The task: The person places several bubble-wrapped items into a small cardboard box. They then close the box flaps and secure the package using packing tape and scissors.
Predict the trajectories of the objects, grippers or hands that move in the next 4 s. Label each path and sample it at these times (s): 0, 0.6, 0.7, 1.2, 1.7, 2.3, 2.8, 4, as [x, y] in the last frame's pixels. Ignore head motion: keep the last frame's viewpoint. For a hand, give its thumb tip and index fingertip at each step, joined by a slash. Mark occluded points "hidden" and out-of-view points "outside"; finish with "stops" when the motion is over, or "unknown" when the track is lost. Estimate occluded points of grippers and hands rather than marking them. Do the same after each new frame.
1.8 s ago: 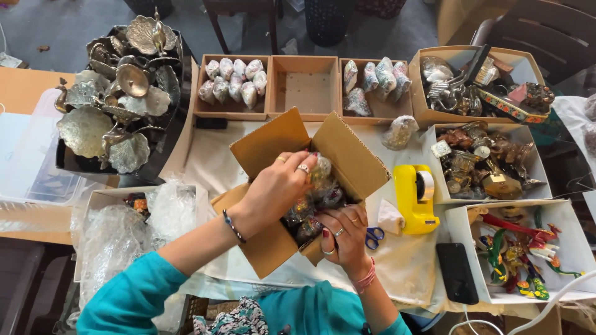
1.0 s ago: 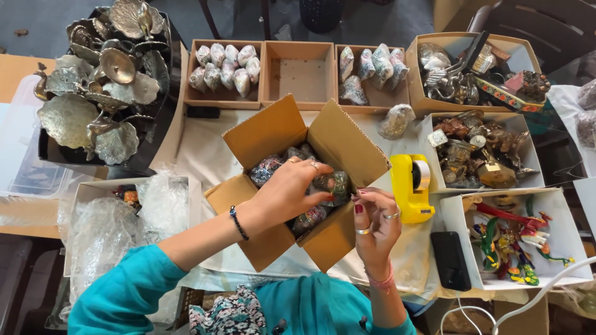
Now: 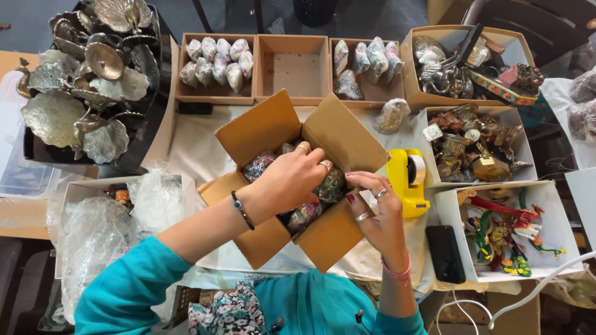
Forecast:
left hand: [311, 203]/[324, 166] [306, 195]/[318, 163] [305, 195]/[315, 166] [310, 200]/[326, 170] [303, 203]/[322, 170] [294, 194]/[312, 151] [192, 84]/[201, 71] [239, 98]/[248, 86]
right hand: [352, 196]/[350, 177] [333, 203]/[328, 177] [330, 203]/[328, 178] [321, 203]/[332, 185] [318, 198]/[329, 182] [338, 204]/[348, 185] [292, 237]/[293, 197] [318, 218]/[308, 207]

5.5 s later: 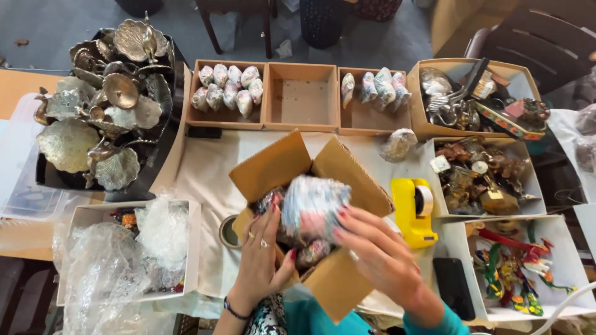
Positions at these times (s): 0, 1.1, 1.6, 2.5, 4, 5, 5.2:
small cardboard box with flaps: [307, 228] [301, 229] [294, 220] [300, 221] stops
small green bubble-wrapped item: [329, 229] [329, 229] [332, 223] [274, 208] [271, 212] [296, 217] [329, 205]
large pink and blue bubble-wrapped item: [315, 208] [324, 188] [339, 183] [313, 216] [312, 197] [318, 211] [315, 208]
left hand: [292, 255]/[278, 209] [300, 238]/[286, 202] [324, 240]/[329, 199] [283, 223]/[251, 199] [278, 227]/[250, 201] [301, 234]/[277, 193] [329, 233]/[322, 178]
right hand: [351, 243]/[346, 229] [347, 215]/[347, 197] [363, 204]/[368, 186] [333, 232]/[344, 220] [314, 228]/[312, 209] [345, 236]/[341, 197] [346, 215]/[345, 179]

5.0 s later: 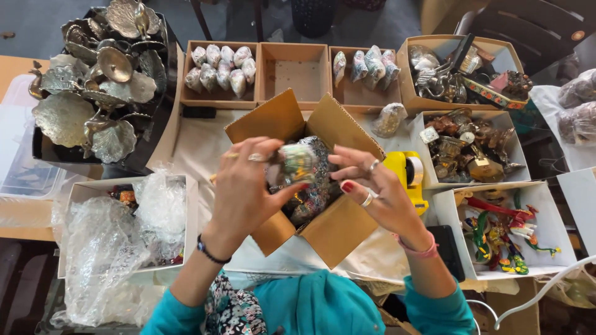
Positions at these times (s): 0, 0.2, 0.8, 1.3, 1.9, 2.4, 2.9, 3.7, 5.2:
small green bubble-wrapped item: [296, 165] [327, 151] [333, 153] [346, 154] [347, 155] [340, 164] [333, 177] [329, 187] hidden
large pink and blue bubble-wrapped item: [317, 163] [314, 162] [309, 159] [313, 169] [311, 163] [309, 158] [311, 156] [313, 158] [295, 166]
left hand: [301, 184]/[278, 143] [328, 180]/[320, 122] [326, 204]/[303, 144] [324, 205]/[305, 147] [318, 200]/[302, 146] [314, 200]/[302, 147] [316, 197]/[301, 145] [313, 199]/[304, 146] [275, 169]/[273, 156]
right hand: [343, 185]/[338, 149] [344, 163]/[342, 130] [344, 171]/[355, 148] [359, 168]/[368, 152] [359, 169]/[369, 153] [359, 178]/[366, 156] [350, 193]/[339, 169] [355, 198]/[336, 193] [329, 214]/[320, 189]

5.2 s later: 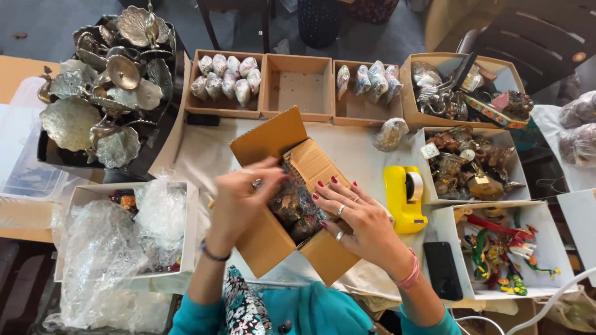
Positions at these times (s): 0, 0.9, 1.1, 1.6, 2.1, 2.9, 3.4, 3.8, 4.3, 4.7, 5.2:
small cardboard box with flaps: [293, 197] [300, 189] [300, 191] [304, 191] [308, 190] [301, 181] [306, 197] [305, 198] [306, 204] [298, 198] [297, 194]
left hand: [272, 179]/[270, 166] [313, 220]/[316, 187] [312, 224]/[317, 189] [315, 199]/[319, 180] [352, 168]/[326, 171] [351, 164]/[332, 168] [256, 158]/[240, 143] [307, 210]/[304, 174] [297, 199]/[304, 177] [292, 199]/[302, 173] [301, 208]/[301, 176]
right hand: [325, 226]/[316, 201] [334, 222]/[325, 193] [325, 226]/[324, 198] [319, 231]/[322, 206] [323, 227]/[321, 204] [304, 230]/[317, 195] [305, 239]/[311, 201] [306, 237]/[314, 201] [351, 275]/[348, 235] [314, 212]/[319, 163] [313, 200]/[323, 150]

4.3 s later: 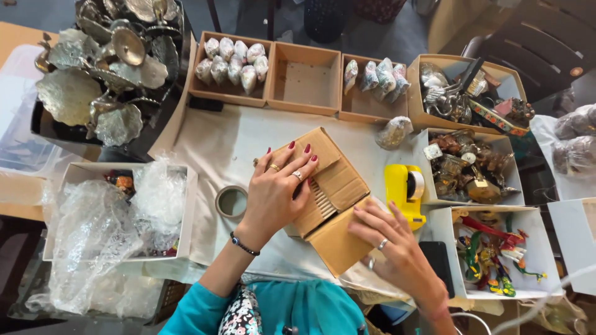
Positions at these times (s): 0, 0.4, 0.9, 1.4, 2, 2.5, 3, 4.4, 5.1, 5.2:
small cardboard box with flaps: [315, 186] [308, 179] [307, 176] [308, 179] [307, 189] [311, 179] [306, 174] [310, 178] [317, 182] [313, 185]
left hand: [305, 181]/[314, 159] [302, 180]/[313, 154] [311, 189]/[313, 157] [304, 187]/[313, 160] [296, 186]/[297, 155] [271, 139]/[277, 118] [240, 166]/[232, 126] [313, 128]/[287, 96] [295, 164]/[295, 146] [298, 180]/[297, 159]
right hand: [355, 259]/[356, 219] [323, 194]/[332, 145] [322, 183]/[334, 132] [319, 182]/[340, 138] [317, 187]/[339, 152] [340, 201]/[351, 165] [390, 168]/[380, 146] [318, 212]/[334, 173] [340, 215]/[339, 189] [340, 213]/[343, 189]

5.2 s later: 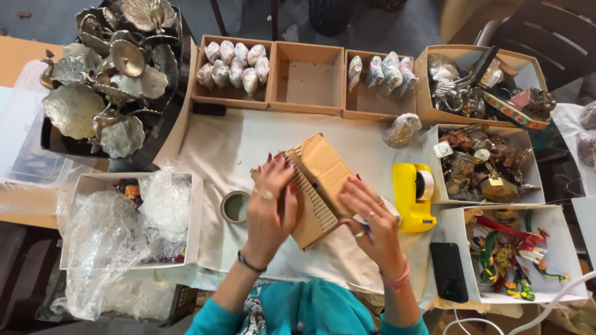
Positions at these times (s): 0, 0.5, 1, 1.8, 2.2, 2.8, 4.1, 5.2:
small cardboard box with flaps: [307, 190] [308, 183] [319, 170] [322, 166] [320, 168] [317, 166] [314, 162] [314, 159]
left hand: [291, 186]/[289, 165] [303, 191]/[299, 167] [302, 162]/[290, 135] [306, 133]/[306, 117] [315, 126]/[307, 125] [348, 107]/[332, 127] [216, 215]/[213, 211] [229, 218]/[226, 215]
right hand: [338, 218]/[340, 194] [341, 211]/[341, 191] [290, 220]/[326, 174] [281, 197]/[312, 186] [279, 197]/[308, 186] [278, 205]/[309, 187] [289, 205]/[319, 179] [291, 204]/[320, 177]

